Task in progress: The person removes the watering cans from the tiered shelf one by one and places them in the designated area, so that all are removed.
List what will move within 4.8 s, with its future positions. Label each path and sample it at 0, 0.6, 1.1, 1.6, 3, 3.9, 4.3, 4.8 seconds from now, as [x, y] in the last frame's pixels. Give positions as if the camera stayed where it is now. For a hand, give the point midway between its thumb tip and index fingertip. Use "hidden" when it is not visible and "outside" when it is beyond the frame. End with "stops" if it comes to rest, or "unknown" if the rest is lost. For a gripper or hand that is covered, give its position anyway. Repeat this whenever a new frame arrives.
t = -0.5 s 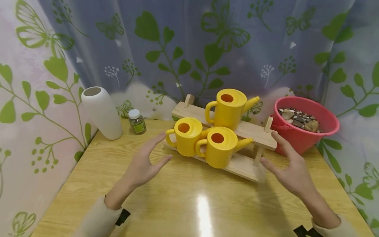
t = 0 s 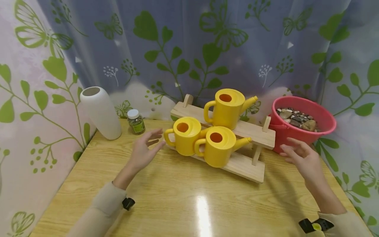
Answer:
yellow watering can: [187, 136] [187, 136] [173, 133] [149, 130] [154, 126] stops
yellow watering can: [219, 147] [219, 147] [219, 147] [219, 147] [219, 147] [219, 147] [218, 147] [209, 147]
left hand: [166, 135] [171, 133] [157, 138] [144, 142] [153, 135] [196, 142] [199, 143] [191, 147]
right hand: [278, 141] [268, 139] stops

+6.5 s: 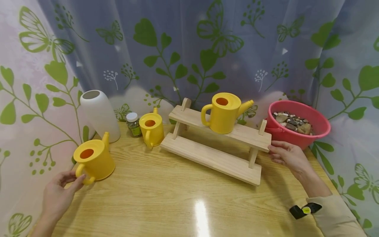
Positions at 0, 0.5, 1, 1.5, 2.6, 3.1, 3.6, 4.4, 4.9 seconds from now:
yellow watering can: [224, 113] [224, 113] [224, 113] [224, 113] [224, 113] [216, 114] [178, 121] [123, 150] [128, 157]
left hand: [89, 173] [86, 160] [126, 144] [171, 134] [206, 115] [202, 121] [167, 136] [120, 165] [126, 170]

